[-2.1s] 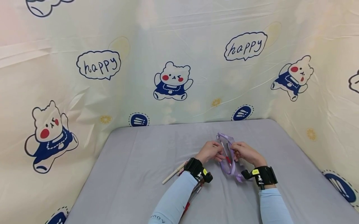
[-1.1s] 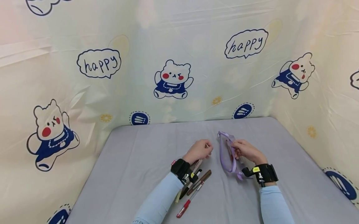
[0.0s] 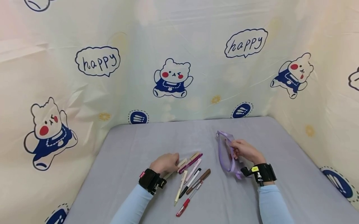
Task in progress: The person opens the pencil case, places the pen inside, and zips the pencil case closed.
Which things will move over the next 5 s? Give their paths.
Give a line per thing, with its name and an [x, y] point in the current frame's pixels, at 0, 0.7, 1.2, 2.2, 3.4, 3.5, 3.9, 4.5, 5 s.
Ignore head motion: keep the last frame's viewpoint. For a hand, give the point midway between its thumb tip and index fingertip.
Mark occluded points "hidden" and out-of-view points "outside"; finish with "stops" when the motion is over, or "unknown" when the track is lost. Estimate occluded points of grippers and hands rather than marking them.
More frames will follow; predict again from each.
plain ivory pen: [176, 168] [172, 165] [184, 157] [210, 149] [229, 153] stops
left hand: [173, 168] [169, 165] [181, 156] [207, 148] [221, 148] [221, 148] [218, 147] [204, 149] [187, 155]

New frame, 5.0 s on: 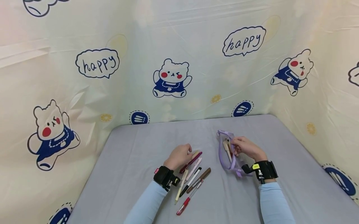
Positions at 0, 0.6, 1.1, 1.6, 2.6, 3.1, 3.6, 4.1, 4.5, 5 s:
tan pen: [194, 156] [191, 158] [190, 158] [196, 156] [220, 148] [225, 149] [228, 149] stops
left hand: [187, 154] [185, 160] [184, 162] [192, 155] [216, 148] [221, 148] [222, 149] [219, 149] [212, 146] [204, 147]

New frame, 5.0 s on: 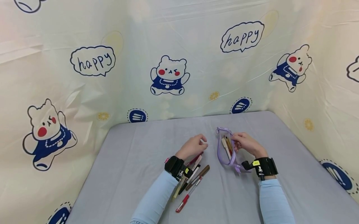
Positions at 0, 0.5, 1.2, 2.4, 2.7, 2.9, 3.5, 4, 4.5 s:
magenta pen: [195, 159] [195, 159] [193, 161] [198, 156] [203, 152] [209, 150] [222, 145] [225, 148] [225, 147]
left hand: [202, 144] [194, 148] [190, 159] [194, 155] [200, 151] [205, 148] [218, 144] stops

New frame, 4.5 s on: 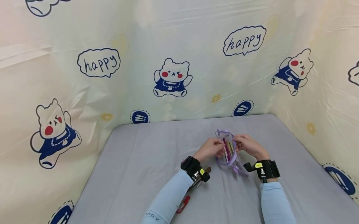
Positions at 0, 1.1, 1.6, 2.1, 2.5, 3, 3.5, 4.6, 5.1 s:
cream pen with clip: [182, 186] [182, 186] [182, 184] [180, 180] [188, 168] [201, 156] [213, 151] [225, 149] [224, 150]
left hand: [220, 146] [189, 162] [180, 179] [179, 178] [184, 164] [197, 152] [209, 146] [219, 141] [210, 144]

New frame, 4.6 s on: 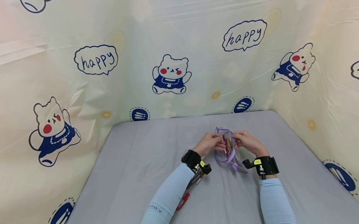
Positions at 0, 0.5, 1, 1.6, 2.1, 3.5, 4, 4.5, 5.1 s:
pale pink pen: [196, 165] [196, 165] [196, 165] [195, 165] [195, 164] [218, 145] [226, 145] stops
left hand: [218, 138] [209, 141] [195, 148] [191, 164] [192, 165] [213, 143] [218, 140] [217, 140] [207, 148]

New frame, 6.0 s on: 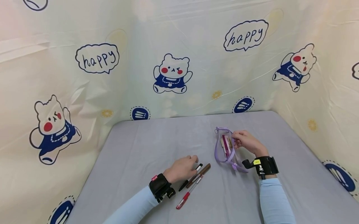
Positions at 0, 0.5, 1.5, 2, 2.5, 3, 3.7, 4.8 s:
black and white pen: [191, 177] [191, 177] [193, 166] [202, 156] [213, 149] [220, 147] [224, 146] [224, 145]
left hand: [192, 167] [190, 174] [191, 162] [199, 152] [210, 145] [215, 143] [218, 141] [212, 146]

